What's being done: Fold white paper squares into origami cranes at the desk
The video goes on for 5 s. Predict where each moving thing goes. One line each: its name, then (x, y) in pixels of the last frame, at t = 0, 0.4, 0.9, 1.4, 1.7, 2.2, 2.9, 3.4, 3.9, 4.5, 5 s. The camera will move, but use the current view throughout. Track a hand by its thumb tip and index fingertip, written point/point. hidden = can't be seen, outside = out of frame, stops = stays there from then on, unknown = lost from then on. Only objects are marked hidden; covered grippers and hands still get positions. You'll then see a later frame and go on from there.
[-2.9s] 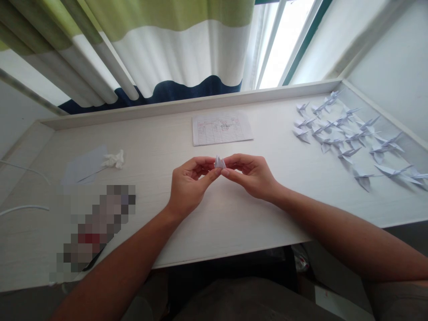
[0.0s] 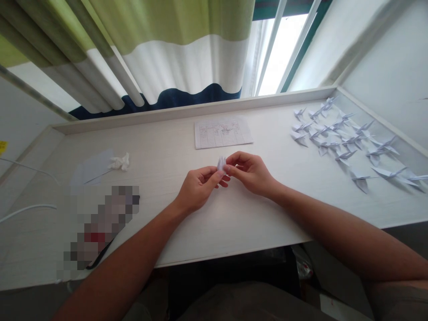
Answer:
white origami paper crane: (221, 166) (220, 167) (219, 165) (222, 164) (225, 164) (221, 163) (222, 163) (222, 164) (221, 167) (224, 168) (228, 173)
left hand: (227, 170)/(229, 177) (227, 174)/(219, 173) (221, 169)/(213, 160) (219, 165)/(212, 161) (228, 175)/(221, 167) (225, 170)/(211, 164) (225, 169)/(211, 171) (223, 169)/(215, 165) (226, 174)/(210, 170) (228, 178)/(215, 166) (232, 184)/(218, 171)
right hand: (223, 167)/(226, 167) (222, 170)/(219, 165) (220, 175)/(217, 164) (219, 173)/(224, 165) (220, 167)/(231, 169) (223, 172)/(222, 172) (225, 178)/(218, 171) (226, 171)/(219, 174) (229, 169)/(226, 156) (230, 168)/(223, 158) (230, 167)/(229, 171)

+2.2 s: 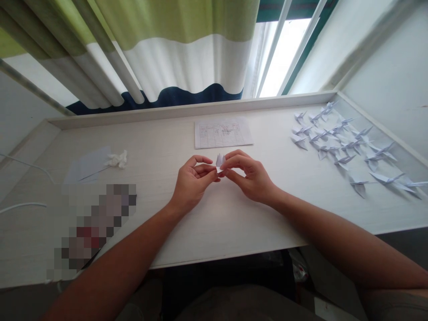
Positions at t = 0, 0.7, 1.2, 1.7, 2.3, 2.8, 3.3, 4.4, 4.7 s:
white origami paper crane: (221, 164) (222, 164) (222, 165) (220, 168) (223, 169) (228, 174) (230, 177) (221, 168) (221, 169)
left hand: (224, 171)/(211, 165) (225, 170)/(210, 172) (223, 170)/(215, 165) (225, 175)/(209, 170) (227, 179)/(215, 166) (231, 185)/(218, 172) (227, 184)/(228, 175) (226, 174)/(215, 166) (223, 171)/(218, 168)
right hand: (222, 172)/(221, 173) (224, 179)/(217, 171) (225, 172)/(219, 175) (229, 170)/(226, 156) (230, 169)/(223, 159) (230, 168)/(228, 172) (226, 170)/(229, 175) (221, 174)/(221, 175) (220, 171)/(222, 175)

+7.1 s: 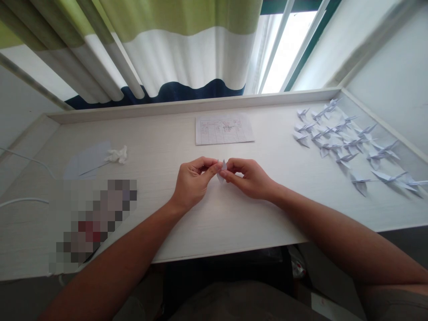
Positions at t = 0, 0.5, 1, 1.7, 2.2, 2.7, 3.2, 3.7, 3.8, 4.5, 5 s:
left hand: (224, 164)/(222, 167) (223, 163)/(221, 165) (208, 150)/(218, 156) (223, 163)/(220, 169) (224, 161)/(220, 166) (227, 165)/(224, 169) (227, 166)/(225, 169) (231, 172)/(230, 170) (233, 176)/(231, 171) (235, 174)/(231, 178) (233, 177)/(231, 183)
right hand: (218, 174)/(230, 180) (216, 174)/(228, 180) (219, 171)/(228, 178) (219, 170)/(228, 176) (219, 172)/(228, 178) (221, 167)/(229, 175) (226, 164)/(222, 162) (226, 169)/(229, 170) (227, 169)/(231, 170) (231, 171)/(233, 171) (228, 173)/(230, 174)

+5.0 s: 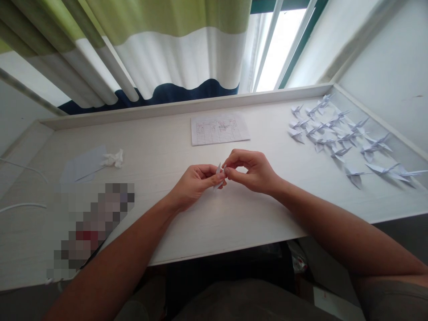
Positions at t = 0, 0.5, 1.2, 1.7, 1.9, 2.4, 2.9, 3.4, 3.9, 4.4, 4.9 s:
white origami paper crane: (220, 174) (217, 172) (219, 170) (218, 168) (219, 169) (218, 169) (222, 166) (221, 168) (216, 158) (222, 169) (222, 169)
left hand: (229, 175)/(227, 182) (228, 173)/(222, 177) (230, 176)/(223, 177) (229, 172)/(218, 177) (230, 173)/(219, 177) (230, 173)/(222, 176) (227, 170)/(225, 171) (229, 171)/(226, 173) (221, 161)/(219, 168) (217, 165)/(217, 157) (218, 165)/(214, 161)
right hand: (224, 172)/(226, 173) (220, 168)/(222, 172) (226, 159)/(225, 168) (217, 165)/(218, 171) (219, 162)/(222, 172) (218, 168)/(222, 174) (223, 154)/(225, 167) (222, 159)/(227, 172) (215, 166)/(216, 162) (215, 171)/(223, 172) (216, 170)/(222, 170)

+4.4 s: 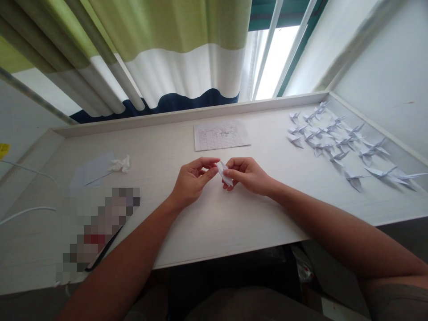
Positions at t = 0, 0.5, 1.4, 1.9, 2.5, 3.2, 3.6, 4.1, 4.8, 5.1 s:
left hand: (220, 170)/(220, 162) (220, 170)/(217, 166) (220, 174)/(216, 170) (221, 176)/(217, 172) (216, 171)/(216, 169) (219, 171)/(222, 172) (218, 171)/(218, 168) (218, 170)/(220, 171) stops

